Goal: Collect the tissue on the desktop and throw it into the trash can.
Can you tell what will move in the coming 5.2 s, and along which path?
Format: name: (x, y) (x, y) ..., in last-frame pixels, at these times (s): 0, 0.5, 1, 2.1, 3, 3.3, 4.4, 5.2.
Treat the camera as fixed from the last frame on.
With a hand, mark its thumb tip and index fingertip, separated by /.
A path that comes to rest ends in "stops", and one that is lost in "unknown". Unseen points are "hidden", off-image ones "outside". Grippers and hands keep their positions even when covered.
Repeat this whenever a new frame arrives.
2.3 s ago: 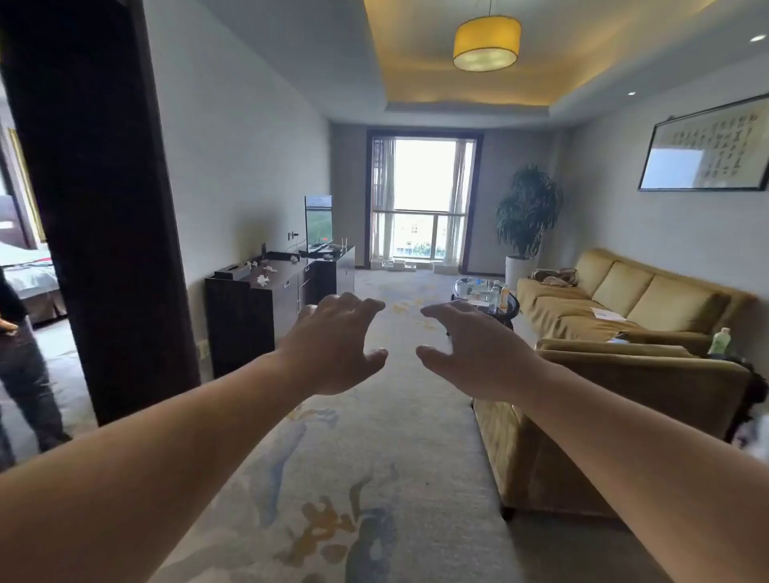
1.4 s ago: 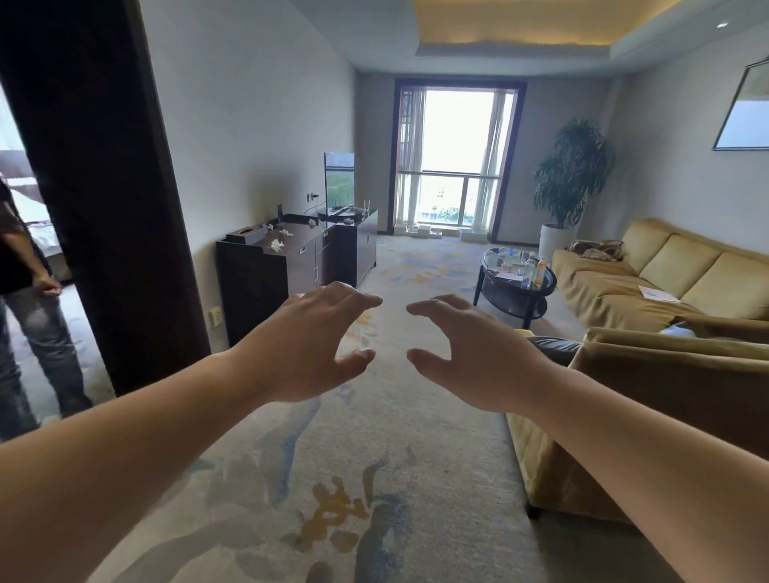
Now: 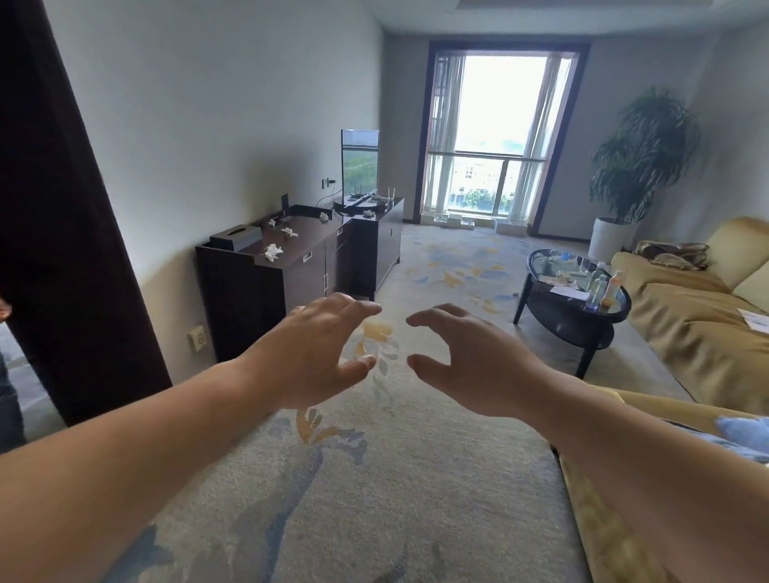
left hand: (378, 356)/(383, 298) (359, 272)/(364, 237) (385, 238)/(386, 213) (349, 209)/(350, 192) (322, 199)/(319, 187) (301, 198)/(297, 189) (282, 241)/(273, 237) (268, 248)/(271, 247)
right hand: (404, 352)/(402, 308) (376, 267)/(378, 244) (402, 234)/(400, 219) (359, 204)/(358, 196) (334, 197)/(329, 193) (314, 196)/(310, 192) (286, 221)/(278, 222) (283, 229)/(276, 231)

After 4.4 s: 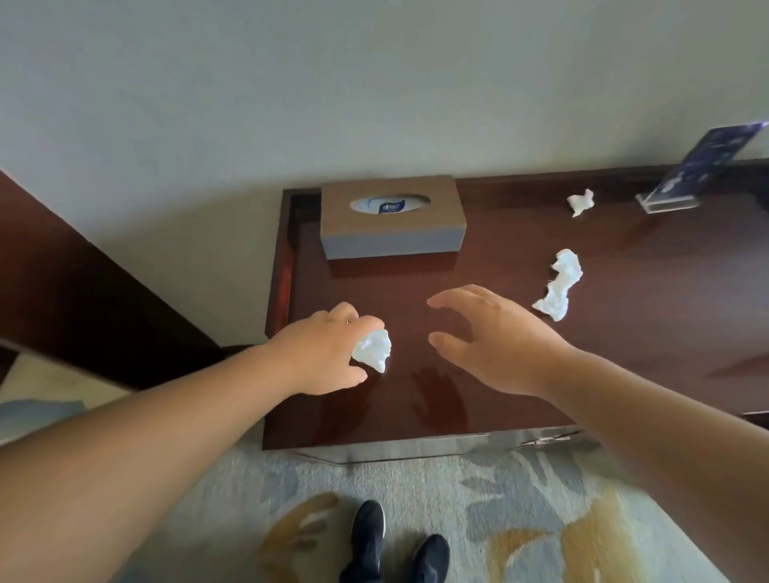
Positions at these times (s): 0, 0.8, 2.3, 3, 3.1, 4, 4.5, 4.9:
long twisted white tissue: (560, 284) (560, 284) (560, 284) (571, 262) (569, 265) (596, 253) (621, 233) (625, 243)
left hand: (364, 368)/(384, 319) (357, 331)/(354, 340) (600, 254)/(598, 267) (557, 292)/(578, 266) (552, 295)/(573, 270) (598, 220)/(601, 222) (620, 197)/(644, 193) (626, 206)/(645, 186)
right hand: (430, 331)/(426, 295) (429, 326)/(427, 301) (705, 262)/(683, 235) (665, 271)/(649, 253) (660, 272)/(645, 254) (697, 227)/(683, 205) (734, 207)/(713, 184) (752, 202)/(727, 180)

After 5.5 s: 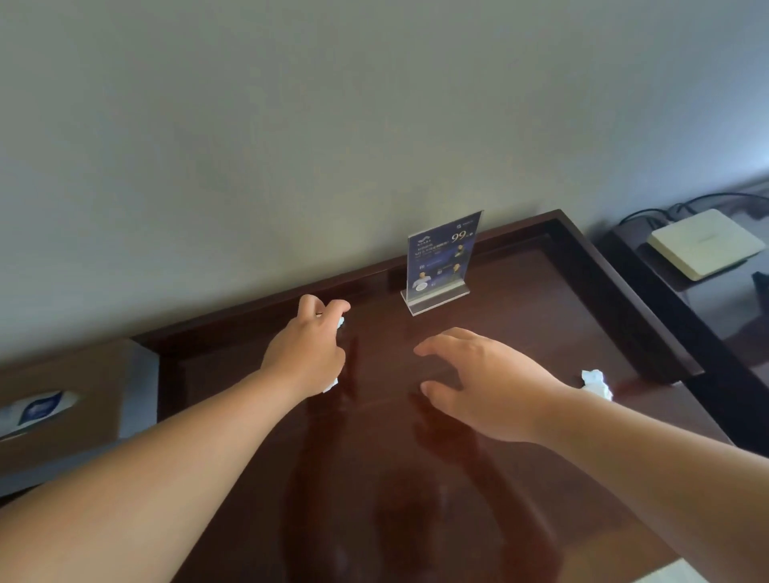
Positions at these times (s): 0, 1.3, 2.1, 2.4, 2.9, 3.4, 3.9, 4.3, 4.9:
crumpled white tissue wad: (595, 385) (595, 385) (595, 385) (595, 385) (576, 411) hidden hidden hidden hidden
left hand: (321, 346)/(343, 308) (435, 321)/(414, 334) (603, 373)/(614, 378) (578, 396)/(589, 400) (549, 415)/(564, 421) (569, 400)/(582, 407) (730, 377)/(701, 381) outside outside
right hand: (417, 378)/(409, 340) (485, 382)/(479, 335) (641, 405)/(615, 354) (608, 438)/(589, 372) (566, 419)/(562, 379) (627, 410)/(595, 390) outside/(728, 369) outside outside

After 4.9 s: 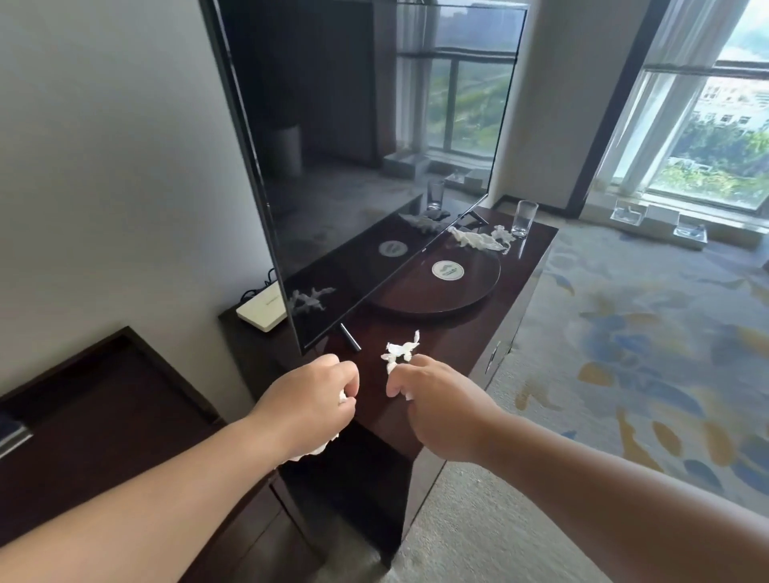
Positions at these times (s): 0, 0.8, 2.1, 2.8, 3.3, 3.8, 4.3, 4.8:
crumpled white tissue wad: hidden hidden (468, 307) (448, 320) (435, 313) (437, 287) (439, 288) (448, 296)
ragged white tissue: (401, 352) (401, 352) (401, 352) (402, 361) (398, 341) (402, 326) (406, 333) (414, 349)
left hand: (345, 392)/(345, 396) (391, 321)/(389, 327) (403, 353)/(402, 344) (402, 380)/(393, 374) (390, 361)/(393, 352) (393, 319)/(383, 335) (390, 324)/(393, 318) (403, 350)/(401, 335)
right hand: (421, 393)/(382, 387) (445, 333)/(417, 330) (465, 313)/(446, 320) (448, 327)/(434, 334) (434, 319)/(419, 326) (437, 295)/(421, 300) (439, 295)/(424, 301) (448, 302)/(435, 309)

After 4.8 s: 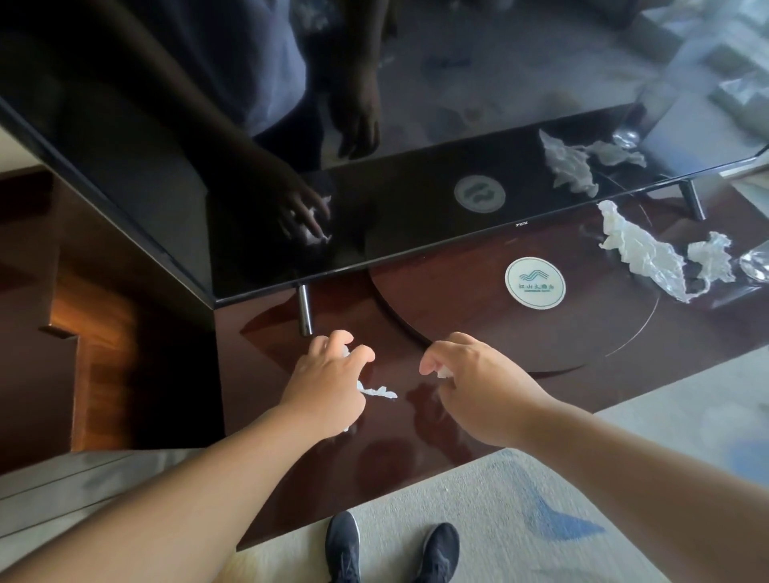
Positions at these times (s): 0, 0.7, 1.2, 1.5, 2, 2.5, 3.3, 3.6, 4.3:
crumpled white tissue wad: (443, 373) (492, 379) (670, 365) (738, 354) outside hidden hidden hidden hidden
ragged white tissue: (370, 389) (403, 365) (536, 334) (595, 309) (647, 262) (700, 238) (676, 238) (668, 238) (640, 255)
left hand: (346, 385)/(369, 356) (379, 375)/(380, 379) (532, 327)/(509, 337) (563, 304)/(586, 306) (623, 249)/(641, 254) (680, 229)/(692, 233) (700, 246)/(706, 247) (662, 234)/(666, 234) (631, 256)/(636, 252)
right hand: (448, 374)/(417, 370) (495, 378)/(464, 372) (677, 365)/(626, 346) (752, 360)/(687, 331) outside/(738, 281) outside outside/(763, 241) (768, 240)/(728, 230) (702, 238)/(648, 227)

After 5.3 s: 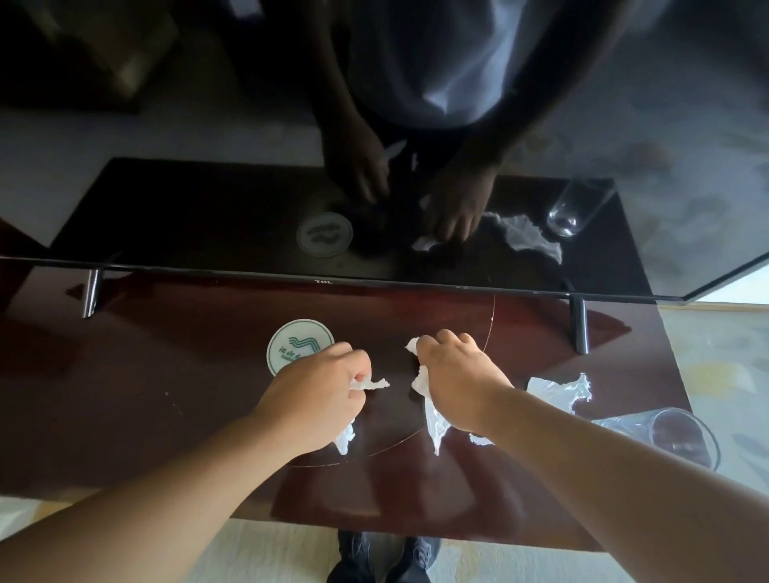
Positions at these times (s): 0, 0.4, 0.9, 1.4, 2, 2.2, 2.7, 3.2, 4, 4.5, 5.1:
ragged white tissue: (365, 385) (394, 363) (460, 355) (476, 367) (467, 386) (464, 389) (469, 387) (472, 374) (440, 369) (495, 402) outside
large crumpled white tissue: (428, 394) (437, 404) (516, 393) hidden hidden hidden hidden hidden hidden hidden hidden
white tissue with thin tail: (559, 393) (559, 393) (559, 393) (559, 393) (530, 395) (512, 404) (522, 381) (545, 359) (498, 387) (522, 428) outside
left hand: (347, 383)/(357, 379) (376, 360)/(385, 360) (438, 348)/(447, 349) (454, 356)/(463, 359) (451, 374)/(459, 377) (448, 378)/(455, 383) (453, 379)/(462, 382) (450, 362)/(463, 365) (423, 356)/(438, 365) (478, 385)/(489, 396) outside
right hand: (434, 373)/(414, 343) (425, 373)/(448, 368) (538, 386)/(531, 358) (571, 425)/(547, 408) (539, 434)/(535, 380) (537, 427)/(535, 387) (559, 393)/(559, 380) (559, 368)/(557, 347) (461, 401)/(489, 405) (532, 455)/(510, 439) outside

